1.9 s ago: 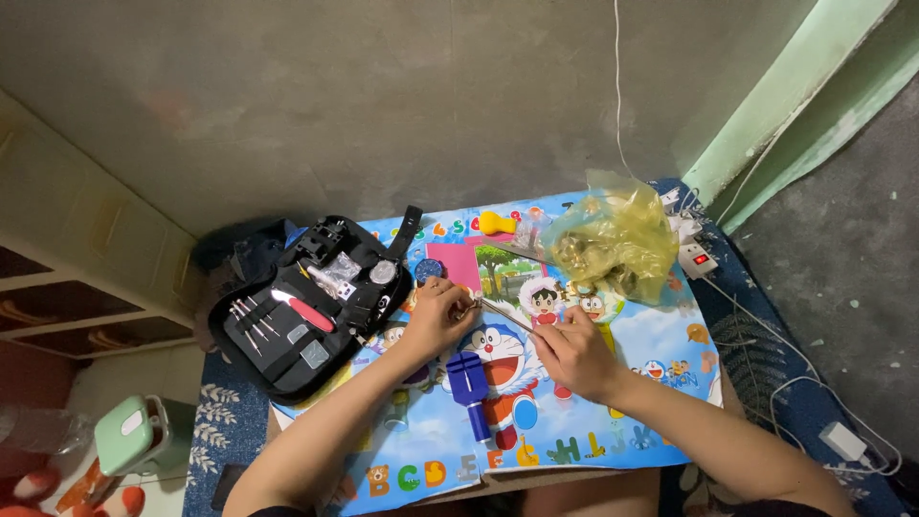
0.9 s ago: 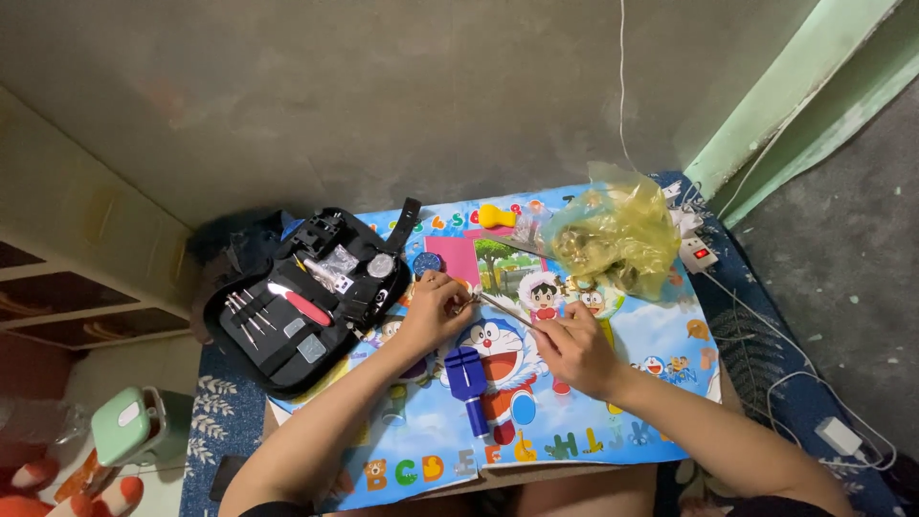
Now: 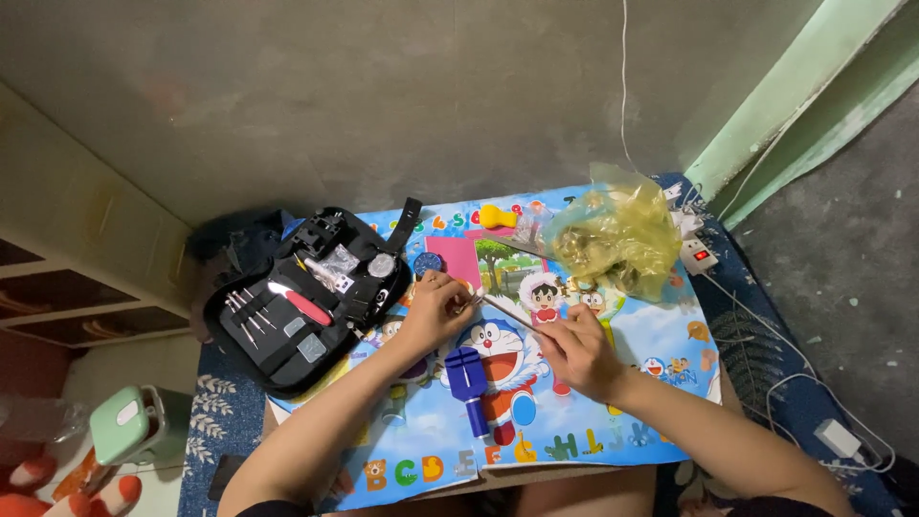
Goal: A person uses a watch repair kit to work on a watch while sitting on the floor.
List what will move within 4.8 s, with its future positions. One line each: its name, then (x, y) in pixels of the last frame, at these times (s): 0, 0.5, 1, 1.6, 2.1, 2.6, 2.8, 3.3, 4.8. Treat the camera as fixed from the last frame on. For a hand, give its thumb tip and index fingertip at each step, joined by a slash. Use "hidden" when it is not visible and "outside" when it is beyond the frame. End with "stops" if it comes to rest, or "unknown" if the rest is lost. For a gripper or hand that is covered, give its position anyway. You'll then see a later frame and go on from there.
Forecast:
left hand: (471, 306)/(466, 304) (475, 306)/(468, 303) (477, 308)/(470, 303) (479, 313)/(471, 289) (472, 312)/(469, 290) (476, 311)/(475, 287) stops

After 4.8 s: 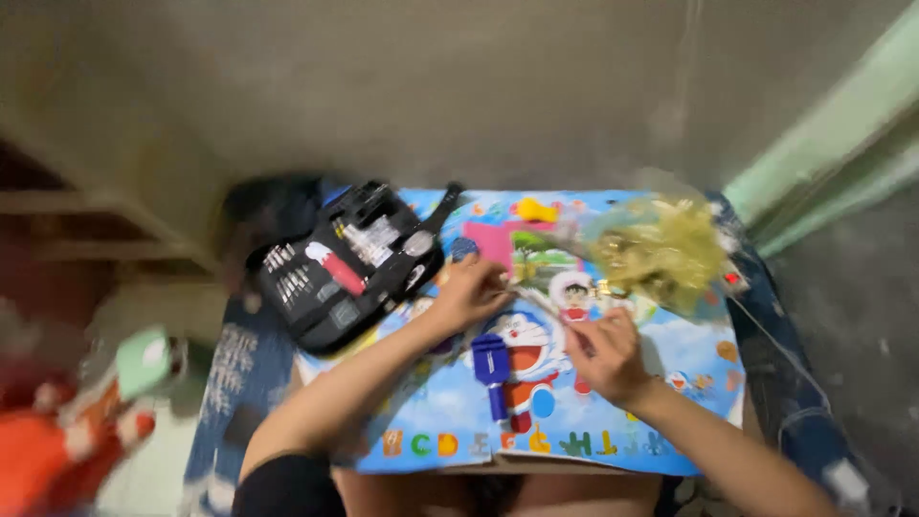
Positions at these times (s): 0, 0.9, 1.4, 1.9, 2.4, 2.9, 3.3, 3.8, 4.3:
mint green lidded drink container: (155, 366) (155, 366) (155, 366) (155, 366) (28, 312) (379, 337) (430, 387) (435, 384) (426, 389)
long thin metal tool: (553, 316) (539, 329) (532, 336) stops
left hand: (507, 297)/(506, 272) (143, 388)/(122, 401) unknown
right hand: (567, 329)/(567, 329) (567, 333)/(571, 323) (574, 332)/(581, 315) (560, 328)/(566, 312) (559, 352)/(571, 340) (436, 488)/(436, 472) (437, 491)/(447, 460) outside/(408, 480) (374, 514)/(366, 495)

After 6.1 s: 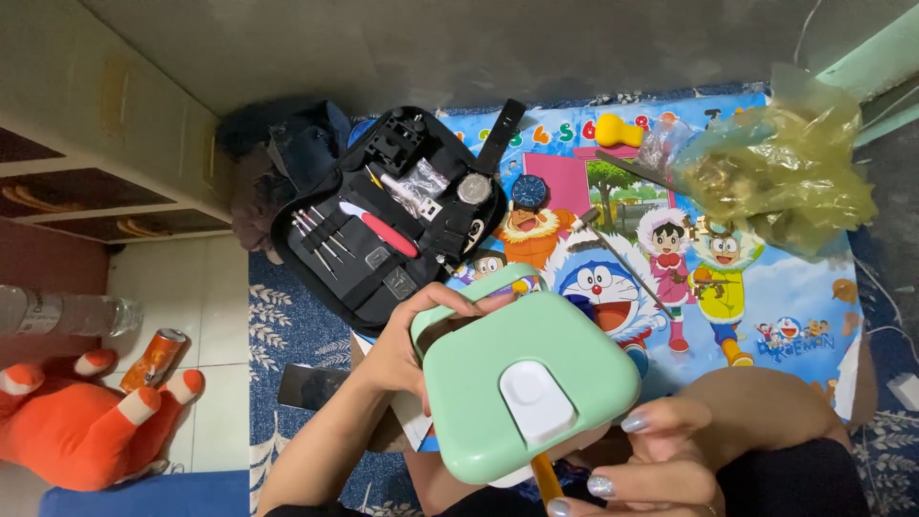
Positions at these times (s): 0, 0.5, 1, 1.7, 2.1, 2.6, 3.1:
mint green lidded drink container: (528, 385) (524, 376) (518, 379) (514, 393) (500, 420) (80, 487) (189, 404)
left hand: (434, 422)/(474, 313) (432, 399)/(470, 314) (441, 390)/(460, 326) (439, 386)/(456, 348) (392, 449)/(408, 426) outside (161, 422)/(169, 427)

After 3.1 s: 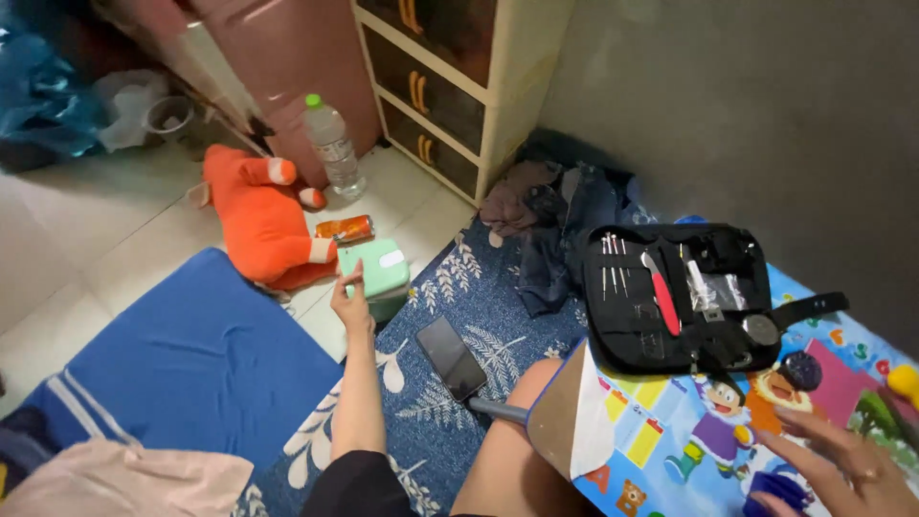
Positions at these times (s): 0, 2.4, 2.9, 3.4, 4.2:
mint green lidded drink container: (375, 276) hidden hidden (451, 281) (451, 281)
clear plastic water bottle: (335, 149) hidden hidden (500, 226) (750, 484)
right hand: (764, 504)/(755, 427) (835, 472)/(845, 444) outside/(903, 513) outside outside/(816, 474)

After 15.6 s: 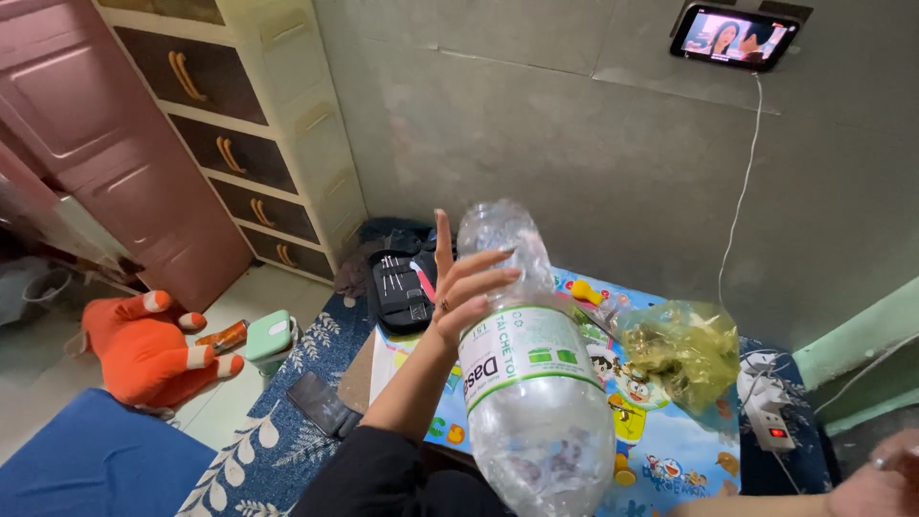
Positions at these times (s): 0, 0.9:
clear plastic water bottle: (528, 366) (510, 375)
left hand: (521, 322)/(490, 309) (514, 398)/(500, 332)

